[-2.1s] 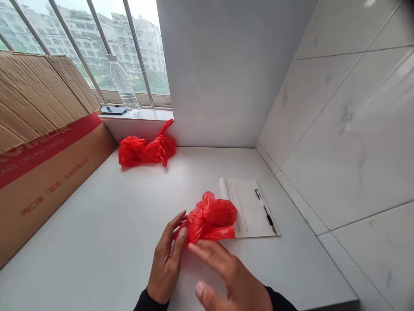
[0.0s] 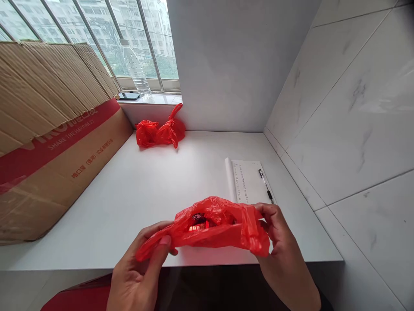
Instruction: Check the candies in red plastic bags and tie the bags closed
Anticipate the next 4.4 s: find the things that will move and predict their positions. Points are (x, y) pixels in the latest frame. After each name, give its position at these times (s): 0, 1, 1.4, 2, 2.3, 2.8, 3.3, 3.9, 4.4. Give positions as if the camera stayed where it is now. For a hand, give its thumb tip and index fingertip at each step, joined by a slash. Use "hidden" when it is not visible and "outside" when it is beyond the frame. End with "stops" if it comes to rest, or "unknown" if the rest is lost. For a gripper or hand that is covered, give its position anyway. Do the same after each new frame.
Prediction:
red plastic bag of candies: (207, 226) (201, 235) (206, 242) (206, 240) (207, 236) (208, 233) (206, 234) (206, 236) (200, 236)
left hand: (167, 240)/(168, 229) (172, 240)/(175, 240) (171, 240)/(176, 240) (177, 232)/(178, 226) (178, 230)/(180, 227) (179, 231)/(182, 220) (178, 230)/(180, 220) (178, 230)/(178, 222) (168, 231)/(168, 230)
right hand: (246, 234)/(249, 214) (234, 240)/(220, 217) (227, 239)/(231, 253) (238, 228)/(231, 230) (236, 222)/(230, 222) (237, 222)/(227, 216) (233, 222)/(224, 216) (220, 240)/(207, 233) (225, 233)/(213, 229)

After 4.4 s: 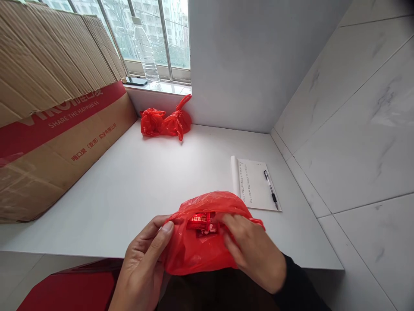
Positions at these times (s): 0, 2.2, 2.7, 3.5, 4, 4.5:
red plastic bag of candies: (206, 233) (235, 263) (231, 261) (224, 256) (225, 258) (219, 230)
left hand: (176, 225)/(174, 224) (241, 268)/(228, 228) unknown
right hand: (230, 232)/(218, 226) (260, 251)/(262, 248) (242, 240)/(229, 214) (240, 247)/(230, 228) (226, 226)/(211, 222) (242, 214)/(243, 226)

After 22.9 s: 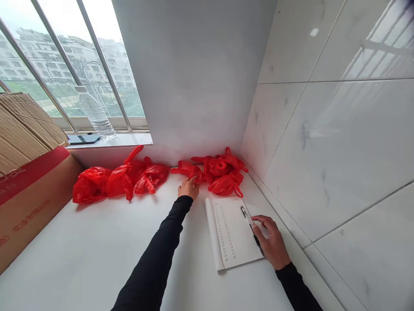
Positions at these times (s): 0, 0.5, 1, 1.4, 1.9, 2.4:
red plastic bag of candies: (191, 171) (188, 182) (182, 217) (183, 299) outside outside
black and clear pen: (252, 229) (248, 213) (253, 213) (269, 235) stops
left hand: (200, 183)/(197, 179) (191, 204)/(187, 194) (174, 238)/(178, 227) (147, 263)/(156, 245) outside outside/(142, 305)
right hand: (254, 226)/(251, 221) (243, 236)/(238, 226) (244, 239)/(237, 227) (219, 265)/(208, 259) outside outside/(221, 290)

